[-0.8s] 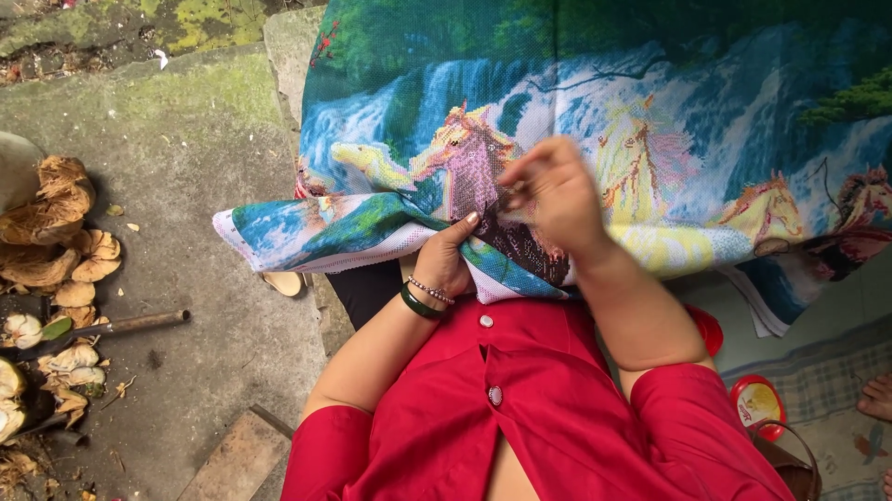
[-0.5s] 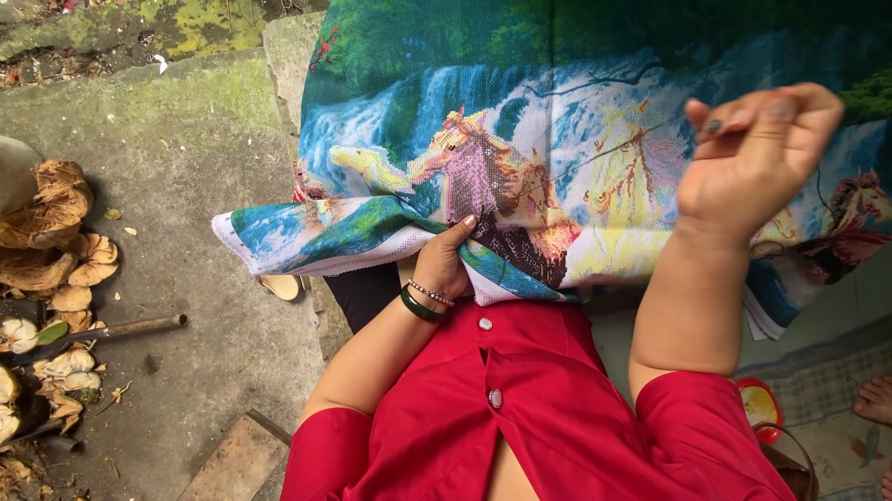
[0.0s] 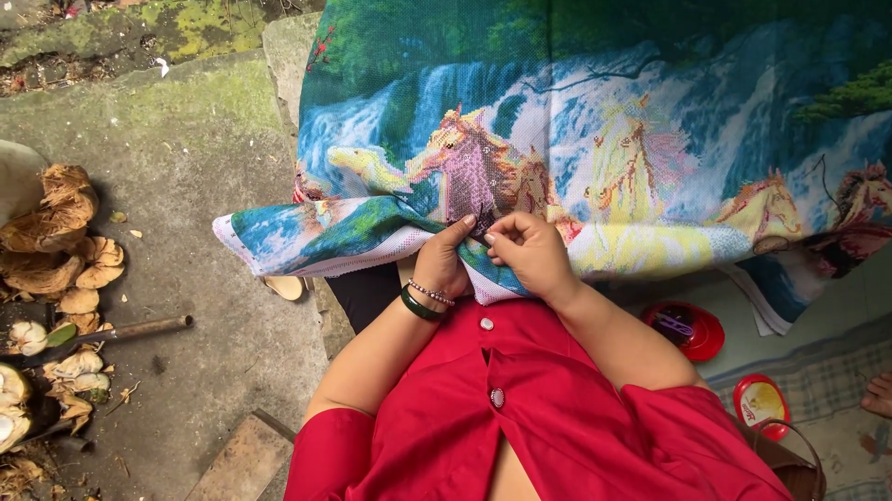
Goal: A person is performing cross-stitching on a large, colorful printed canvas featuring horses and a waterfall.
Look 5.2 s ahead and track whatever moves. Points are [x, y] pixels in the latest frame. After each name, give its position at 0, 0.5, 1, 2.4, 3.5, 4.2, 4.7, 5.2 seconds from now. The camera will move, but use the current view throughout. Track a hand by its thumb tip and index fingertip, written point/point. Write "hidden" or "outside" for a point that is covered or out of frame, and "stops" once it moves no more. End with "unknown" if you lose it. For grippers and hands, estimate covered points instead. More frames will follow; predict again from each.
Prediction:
needle with dark thread: [482, 241] [481, 234] [481, 228] [476, 224] [487, 219] [525, 186] [702, 151] [491, 220]
right hand: [493, 236]/[491, 230] [488, 227]/[487, 226] [489, 223]/[489, 223] [482, 227]/[484, 225] [483, 237]/[498, 216] [554, 148]/[558, 148] [784, 127]/[770, 134] [499, 219]/[495, 214]

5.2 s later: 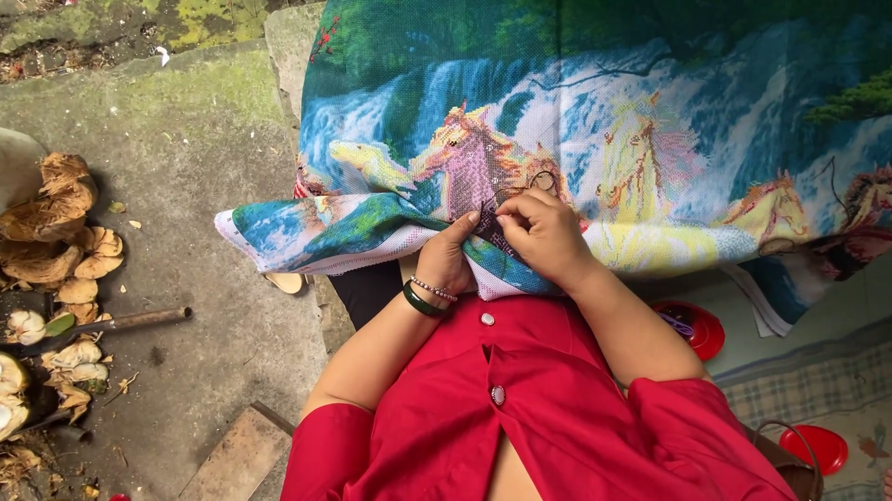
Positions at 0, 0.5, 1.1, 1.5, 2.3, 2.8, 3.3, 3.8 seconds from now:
needle with dark thread: [495, 218] [490, 217] [487, 215] [484, 213] [640, 293] [489, 221] [490, 218] [486, 202]
right hand: [504, 217]/[499, 212] [498, 217]/[495, 214] [493, 211]/[492, 211] [492, 214]/[485, 206] [723, 327]/[730, 328] [495, 219]/[495, 214] [497, 218]/[496, 218] [474, 208]/[492, 194]

